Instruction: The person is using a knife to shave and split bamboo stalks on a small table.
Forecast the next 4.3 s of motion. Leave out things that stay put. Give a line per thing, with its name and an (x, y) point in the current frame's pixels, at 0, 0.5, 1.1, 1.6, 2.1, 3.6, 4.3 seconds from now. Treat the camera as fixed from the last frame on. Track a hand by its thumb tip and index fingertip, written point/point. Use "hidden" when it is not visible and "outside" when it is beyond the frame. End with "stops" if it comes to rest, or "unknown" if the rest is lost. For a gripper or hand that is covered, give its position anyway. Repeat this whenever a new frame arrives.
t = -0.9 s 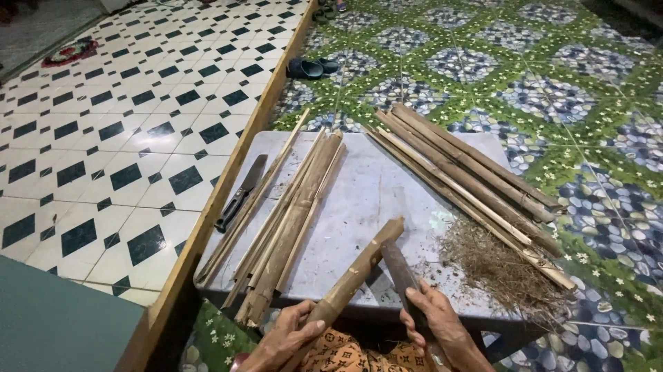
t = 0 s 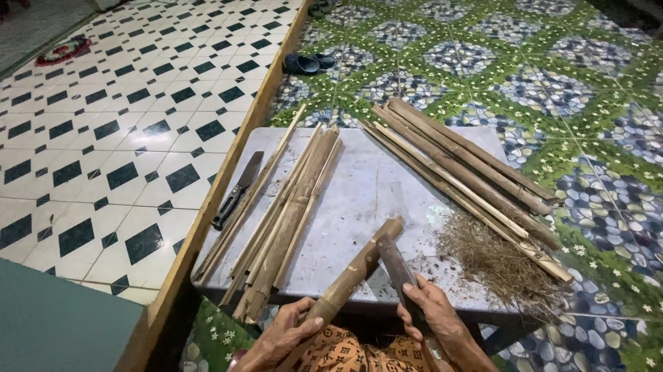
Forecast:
split bamboo stalk: (328, 306) (354, 282) (334, 294) (342, 297) (336, 302) (336, 300) (328, 316)
cleaver with wooden handle: (405, 286) (368, 324) (402, 293) (387, 316) (379, 312) (405, 297) (440, 278)
left hand: (323, 315)/(330, 311) (328, 313)/(332, 306) (323, 310)/(325, 288) (322, 314)/(322, 292) (315, 319)/(317, 299) (314, 332)/(320, 310) (301, 348)/(309, 333)
right hand: (405, 285)/(402, 268) (369, 316)/(350, 307) (401, 293)/(381, 278) (387, 313)/(370, 308) (387, 301)/(370, 291) (403, 295)/(383, 286) (440, 271)/(422, 266)

